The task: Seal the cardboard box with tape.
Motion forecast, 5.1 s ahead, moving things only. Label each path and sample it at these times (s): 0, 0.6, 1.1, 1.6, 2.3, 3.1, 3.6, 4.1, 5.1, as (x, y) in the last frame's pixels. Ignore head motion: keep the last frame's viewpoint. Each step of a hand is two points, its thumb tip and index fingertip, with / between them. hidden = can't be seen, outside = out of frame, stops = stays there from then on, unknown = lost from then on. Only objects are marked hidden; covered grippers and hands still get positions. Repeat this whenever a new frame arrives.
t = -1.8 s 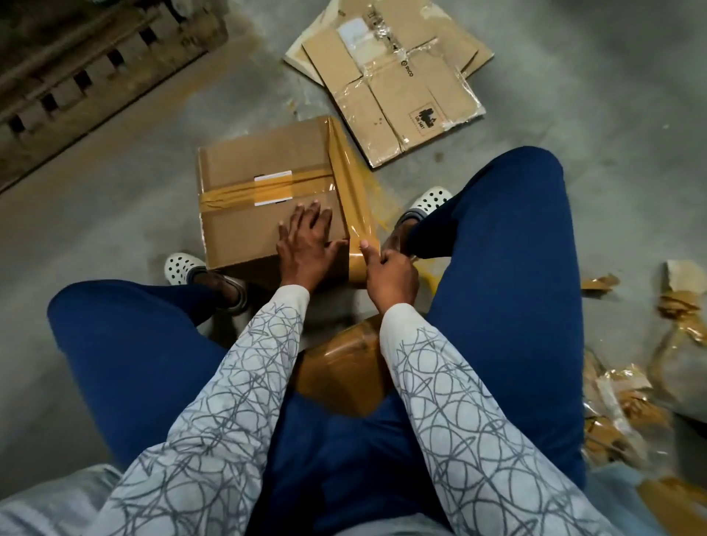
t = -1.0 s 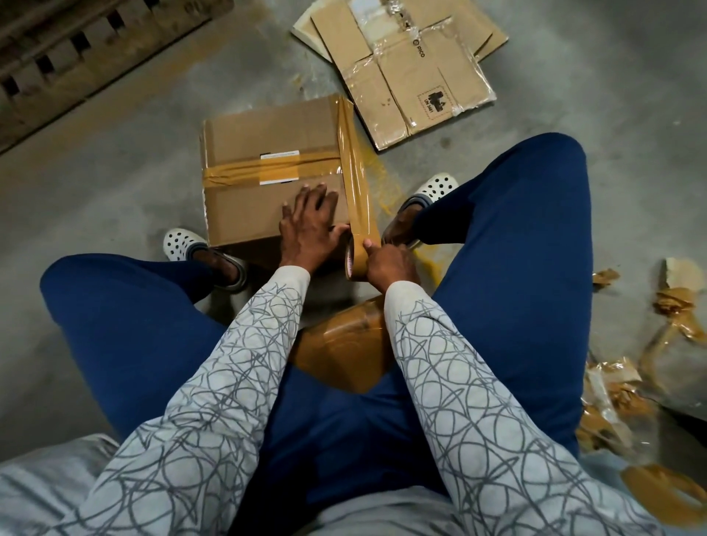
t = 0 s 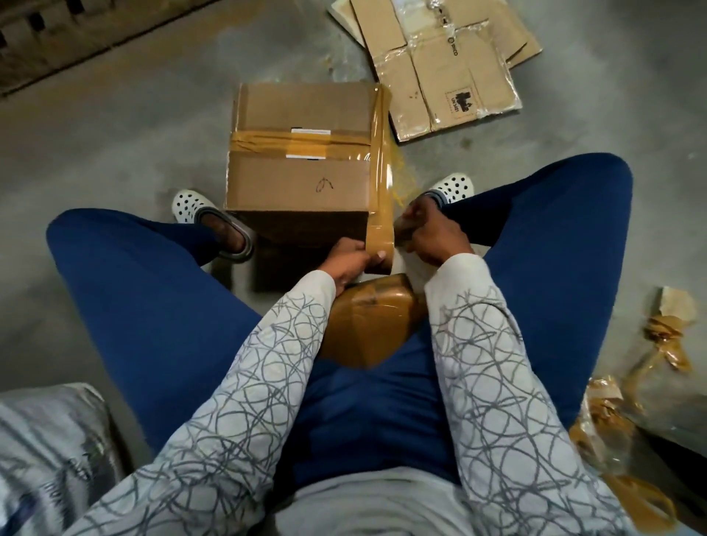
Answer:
brown cardboard box with taped seams: (308, 162) (308, 162) (308, 162) (308, 162) (306, 154) (308, 153) (320, 154) (331, 150) (337, 141)
roll of brown packing tape: (378, 253) (379, 253) (374, 251) (373, 256) (359, 263) (283, 238) (238, 222) (231, 166) (287, 217)
blue utility knife: (411, 221) (401, 211) (411, 213) (396, 199) (374, 177) (368, 161) (396, 166) (339, 170) hidden
left hand: (383, 254)/(382, 253) (384, 259)/(382, 257) (378, 266)/(376, 269) (373, 275)/(368, 277) (359, 258)/(354, 260) (169, 158)/(185, 138) (233, 205)/(233, 211) (230, 183)/(211, 171) (272, 193)/(268, 191)
right hand: (412, 235)/(410, 213) (400, 204)/(403, 207) (410, 214)/(422, 211) (368, 204)/(400, 179) (368, 200)/(370, 188) (343, 212)/(366, 157) (381, 194)/(391, 156) (302, 171)/(320, 162) (291, 225)/(293, 203)

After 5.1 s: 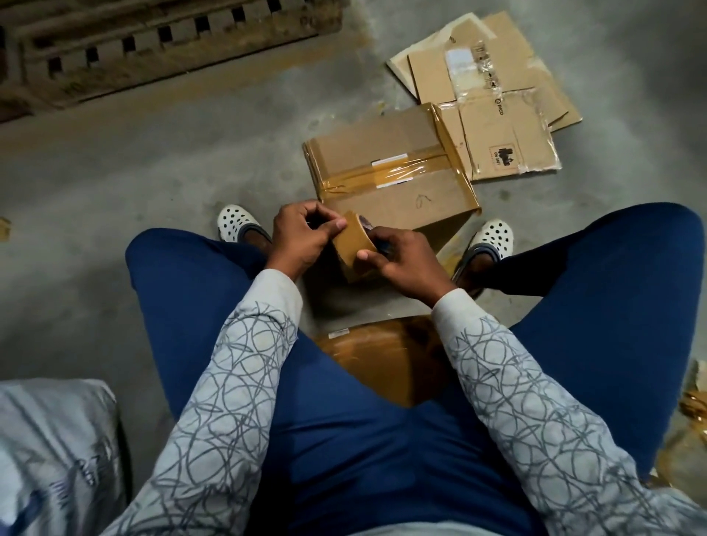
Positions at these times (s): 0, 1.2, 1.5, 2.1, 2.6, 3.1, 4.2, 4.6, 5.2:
roll of brown packing tape: (355, 245) (343, 237) (327, 206) (325, 202) (327, 203) (329, 205) (354, 286) (357, 287) (357, 279)
blue utility knife: hidden hidden (353, 219) (345, 209) (348, 212) (350, 215) (373, 280) (375, 281) (386, 274)
left hand: (343, 222)/(340, 219) (324, 147)/(320, 146) (309, 139)/(304, 139) (307, 128)/(303, 129) (291, 136)/(295, 118) (316, 155)/(313, 140) (311, 152)/(312, 144) (313, 157)/(316, 145) (358, 267)/(365, 273)
right hand: (360, 254)/(361, 233) (360, 235)/(354, 242) (323, 216)/(331, 220) (319, 201)/(329, 206) (319, 202)/(330, 209) (324, 200)/(330, 209) (346, 263)/(361, 277) (348, 267)/(361, 280) (356, 273)/(357, 282)

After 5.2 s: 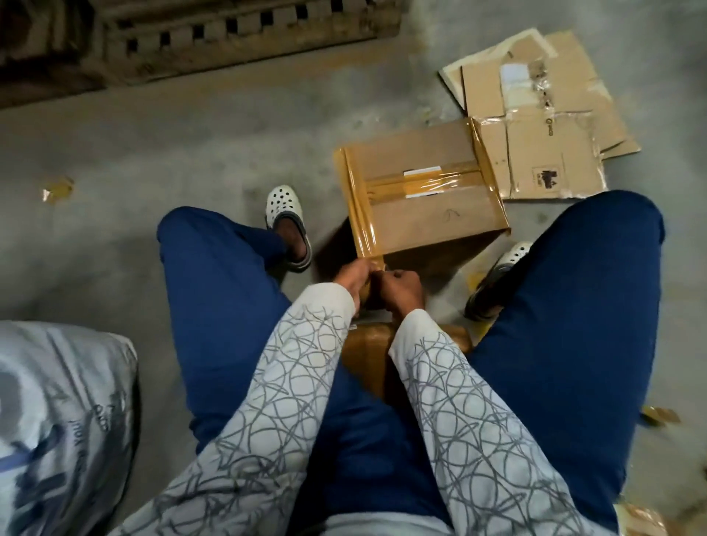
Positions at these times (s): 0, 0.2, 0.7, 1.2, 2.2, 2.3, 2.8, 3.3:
roll of brown packing tape: (373, 279) (375, 280) (383, 286) (360, 265) (349, 277) (346, 274) (347, 276) (353, 277)
blue utility knife: (403, 278) (408, 276) (419, 271) (416, 274) (361, 245) (357, 246) (358, 251) hidden
left hand: (377, 267)/(383, 274) (385, 277)/(378, 276) (385, 263)/(376, 269) (362, 242)/(363, 256) (346, 273)/(350, 266) (347, 272)/(352, 267) (350, 275)/(355, 270) (351, 274)/(346, 275)
right hand: (373, 272)/(374, 282) (378, 276)/(378, 282) (414, 266)/(417, 263) (407, 271)/(409, 269) (372, 254)/(367, 238) (368, 252)/(364, 238) (368, 253)/(366, 244) (385, 269)/(385, 245)

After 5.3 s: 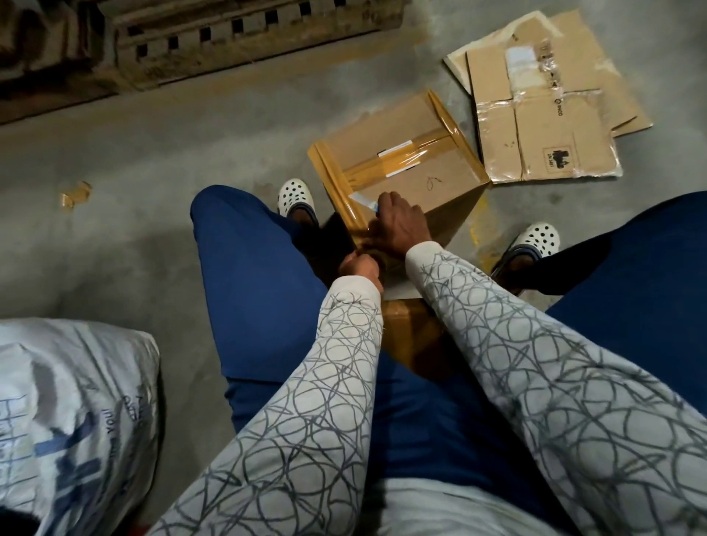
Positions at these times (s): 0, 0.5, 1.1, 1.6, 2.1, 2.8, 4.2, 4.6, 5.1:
brown cardboard box with taped seams: (398, 175) (399, 170) (401, 174) (397, 174) (391, 159) (386, 138) (381, 148) (385, 154) (381, 157)
roll of brown packing tape: hidden hidden (400, 270) (438, 260) (463, 151) (474, 154) (446, 146) (444, 165) (442, 167)
blue utility knife: (369, 203) (368, 213) (433, 248) (465, 242) (462, 131) (469, 154) hidden hidden hidden
left hand: (365, 252)/(372, 248) (362, 264)/(364, 269) (376, 254)/(370, 253) (359, 231)/(358, 220) (402, 212)/(386, 192) (452, 118)/(447, 112) (321, 154)/(301, 153) (322, 137)/(308, 123) (314, 142)/(293, 162)
right hand: (363, 241)/(382, 209) (377, 236)/(382, 218) (398, 261)/(414, 260) (435, 255)/(451, 254) (467, 156)/(473, 131) (463, 161)/(471, 159) (439, 115)/(446, 120) (447, 130)/(447, 138) (449, 131)/(447, 141)

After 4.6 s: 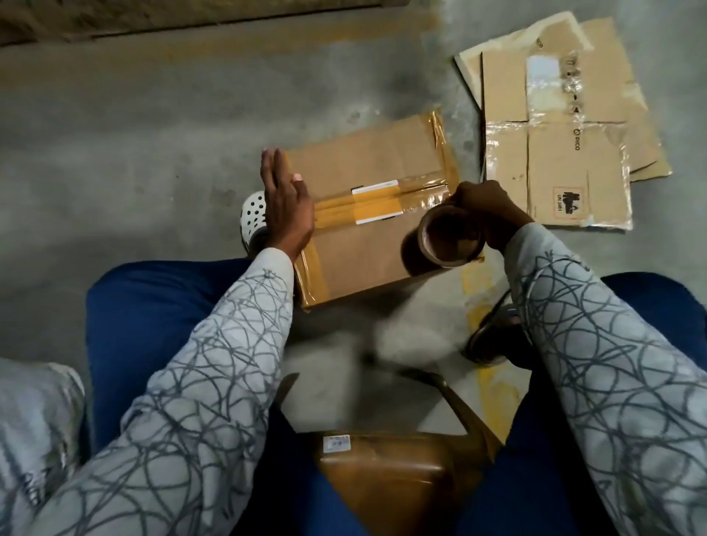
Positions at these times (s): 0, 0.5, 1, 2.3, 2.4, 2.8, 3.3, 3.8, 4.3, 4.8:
brown cardboard box with taped seams: (376, 208) (370, 209) (379, 251) (404, 212) (371, 207) (370, 200) (367, 193) (358, 189) (363, 181) (365, 174)
roll of brown packing tape: (450, 235) (446, 236) (459, 302) (482, 316) (466, 300) (450, 275) (440, 293) (451, 253) (440, 258) (439, 256)
blue utility knife: hidden hidden hidden (516, 255) (519, 252) (508, 221) (432, 223) (467, 187) (417, 190) (420, 187)
left hand: (294, 176)/(277, 151) (283, 180)/(256, 196) (290, 247)/(293, 249) (313, 269)/(323, 255) (319, 249)/(327, 252) (390, 259)/(353, 213) (384, 295)/(380, 274) (363, 272)/(366, 272) (379, 274)/(380, 247) (369, 234)/(386, 216)
right hand: (458, 192)/(457, 201) (461, 191)/(457, 205) (466, 257)/(463, 270) (480, 265)/(509, 280) (478, 257)/(497, 273) (465, 218)/(478, 237) (407, 242)/(440, 238) (440, 204)/(458, 198) (384, 220)/(424, 211) (393, 240)/(426, 203)

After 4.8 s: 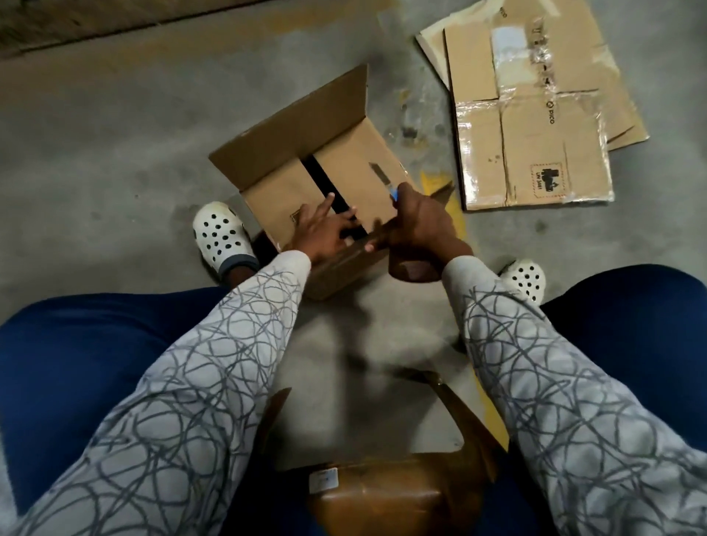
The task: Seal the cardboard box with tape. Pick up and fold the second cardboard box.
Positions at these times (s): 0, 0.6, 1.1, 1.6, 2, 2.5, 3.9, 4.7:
brown cardboard box with taped seams: (326, 182) (328, 208) (336, 204) (294, 153) (248, 82) (241, 61) (248, 66) (248, 66)
roll of brown packing tape: (416, 261) (397, 251) (398, 283) (360, 237) (332, 177) (363, 157) (429, 267) (458, 361)
blue utility knife: (389, 188) (405, 188) (415, 224) (382, 183) (350, 120) (376, 98) hidden (545, 293)
flattened PICO cardboard box: (528, 113) (528, 113) (528, 113) (528, 113) (528, 113) (528, 113) (483, 157) (456, 182)
left hand: (343, 241)/(359, 219) (332, 244)/(303, 212) (323, 233)/(294, 200) (310, 213)/(296, 136) (260, 109)/(247, 50) (284, 100)/(264, 43) (452, 210)/(445, 204) (341, 389)/(353, 365)
right hand: (366, 249)/(398, 204) (376, 201)/(401, 200) (386, 232)/(404, 239) (360, 197)/(369, 198) (327, 135)/(338, 138) (354, 112)/(366, 109) (446, 231)/(451, 236) (501, 268)/(493, 293)

